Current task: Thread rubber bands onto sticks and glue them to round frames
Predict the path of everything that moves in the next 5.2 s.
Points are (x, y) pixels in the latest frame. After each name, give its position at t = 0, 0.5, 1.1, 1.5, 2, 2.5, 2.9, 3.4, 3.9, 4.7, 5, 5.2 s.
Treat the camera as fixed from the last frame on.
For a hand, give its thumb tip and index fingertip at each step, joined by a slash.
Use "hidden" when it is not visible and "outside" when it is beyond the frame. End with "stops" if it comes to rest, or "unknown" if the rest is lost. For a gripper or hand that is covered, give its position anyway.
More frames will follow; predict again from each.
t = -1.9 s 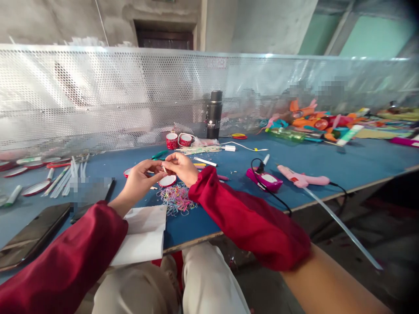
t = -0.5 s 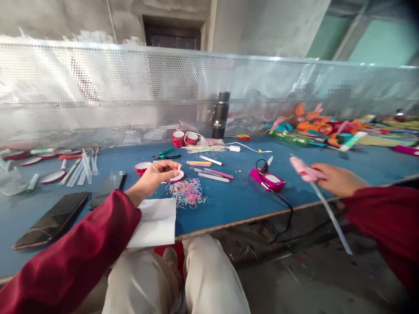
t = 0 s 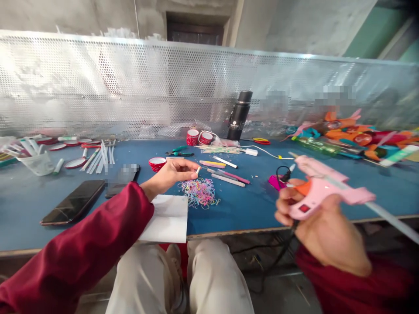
pink hot glue gun: (322, 185) (238, 199) (237, 197) (236, 196) (237, 195) (237, 195) (235, 197) (239, 197) (285, 190) (263, 193) stops
short wooden stick: (198, 170) (199, 172) (198, 174) (199, 174) (198, 175) (198, 175) (198, 175) (198, 175) (196, 174) (192, 166) (186, 157) (181, 152)
left hand: (198, 176)/(200, 169) (198, 178)/(201, 172) (197, 179)/(200, 173) (197, 179)/(200, 173) (197, 179)/(200, 174) (197, 179)/(199, 174) (197, 179)/(200, 173) (196, 178)/(199, 173) (194, 176)/(197, 171) (191, 170)/(193, 166) (183, 160)/(187, 156) (177, 154)/(182, 151)
right hand: (331, 186)/(290, 183) (245, 210)/(222, 211) (244, 209)/(224, 215) (244, 208)/(225, 217) (245, 206)/(226, 216) (244, 207)/(225, 218) (243, 209)/(223, 218) (243, 208)/(218, 206) (277, 203)/(279, 197) (263, 190)/(258, 184) (204, 177)/(205, 169) (182, 170)/(195, 170)

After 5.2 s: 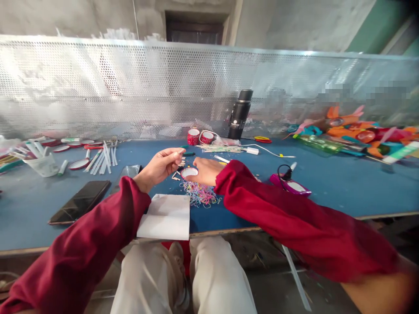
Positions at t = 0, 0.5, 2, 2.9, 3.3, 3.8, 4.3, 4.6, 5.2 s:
short wooden stick: (182, 152) (181, 151) (194, 166) (193, 166) (198, 161) (194, 163) stops
round red-rimmed frame with white face: (189, 173) (187, 172) (202, 185) (201, 185) (205, 181) (202, 183) stops
left hand: (179, 154)/(183, 151) (178, 154)/(183, 150) (189, 164)/(194, 162) (188, 163)/(194, 161) (187, 161)/(195, 156) (185, 156)/(195, 158) (187, 160)/(195, 160) stops
right hand: (184, 170)/(196, 169) (187, 173)/(193, 167) (202, 196)/(210, 183) (202, 195)/(209, 182) (205, 190)/(213, 178) (203, 191)/(209, 180) (203, 192)/(210, 181) stops

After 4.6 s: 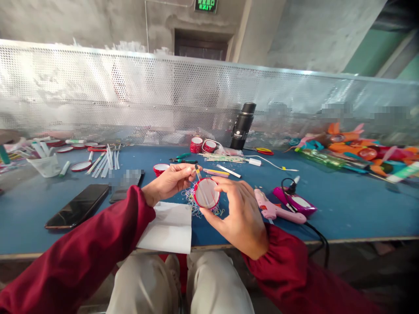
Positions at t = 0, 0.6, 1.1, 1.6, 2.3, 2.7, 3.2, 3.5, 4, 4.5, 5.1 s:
short wooden stick: (198, 173) (198, 174) (198, 173) (198, 173) (198, 173) (211, 160) (207, 158) (206, 158) (208, 159) (213, 168) (210, 177)
round red-rimmed frame with white face: (207, 194) (206, 194) (206, 193) (206, 194) (206, 193) (216, 180) (211, 177) (209, 174) (209, 177) (218, 187) (218, 196)
left hand: (192, 169)/(199, 169) (191, 168)/(198, 170) (191, 168)/(199, 168) (193, 170)/(199, 169) (191, 168)/(199, 168) (201, 180)/(202, 183) (205, 181)/(199, 186) (202, 178)/(195, 184) (202, 180)/(196, 185) (205, 189)/(207, 190) (197, 173)/(206, 177)
right hand: (206, 203)/(215, 192) (204, 204)/(214, 192) (206, 202)/(214, 191) (205, 203)/(214, 192) (206, 202)/(214, 190) (212, 189)/(222, 175) (206, 186)/(216, 172) (220, 177)/(223, 170) (220, 176)/(219, 182) (229, 185)/(233, 197) (227, 192)/(233, 203)

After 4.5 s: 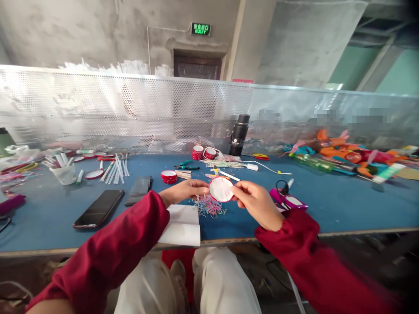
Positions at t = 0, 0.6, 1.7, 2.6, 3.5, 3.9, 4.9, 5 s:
short wooden stick: (216, 173) (214, 181) (218, 178) (242, 174) (213, 179) (211, 180) stops
round red-rimmed frame with white face: (221, 189) (218, 197) (230, 192) (258, 183) (224, 181) (223, 182) (223, 173) (223, 173)
left hand: (210, 191)/(212, 192) (202, 178)/(210, 181) (142, 176)/(143, 178) (135, 162)/(132, 163) (203, 166)/(212, 178) (203, 168)/(210, 178) (206, 173)/(215, 177) (206, 173)/(214, 176)
right hand: (231, 187)/(235, 197) (229, 193)/(234, 202) (234, 193)/(238, 202) (259, 190)/(262, 198) (225, 193)/(230, 199) (225, 194)/(230, 200) stops

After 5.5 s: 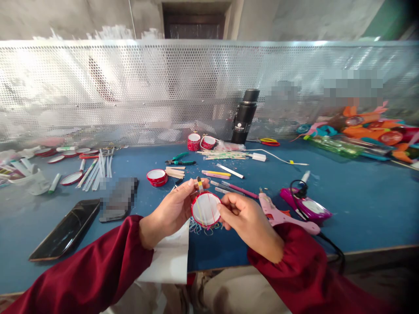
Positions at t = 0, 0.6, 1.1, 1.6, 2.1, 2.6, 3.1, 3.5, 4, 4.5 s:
short wooden stick: (200, 185) (205, 177) (206, 172) (201, 172) hidden hidden hidden hidden hidden hidden
round red-rimmed frame with white face: (206, 209) (209, 199) (212, 192) (210, 190) (190, 141) (170, 147) stops
left hand: (195, 179)/(206, 183) (196, 180)/(209, 187) (202, 185)/(206, 197) (200, 184)/(203, 195) (178, 177)/(186, 168) (170, 175)/(180, 169) (175, 175)/(185, 172) (172, 170)/(182, 171) (148, 146)/(163, 151) (182, 166)/(187, 165)
right hand: (215, 205)/(223, 214) (220, 196)/(226, 205) (223, 190)/(224, 194) (207, 200)/(207, 177) (183, 147)/(191, 134) (167, 147)/(174, 144) unknown

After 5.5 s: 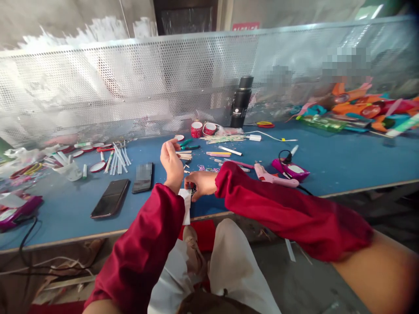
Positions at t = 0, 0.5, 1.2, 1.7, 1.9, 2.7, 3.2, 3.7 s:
right hand: (194, 199)/(186, 189) (202, 174)/(196, 171) (194, 187)/(187, 180) (200, 174)/(197, 168) (208, 170)/(201, 167) (190, 160)/(187, 159) (209, 148)/(208, 144) (276, 157)/(273, 153)

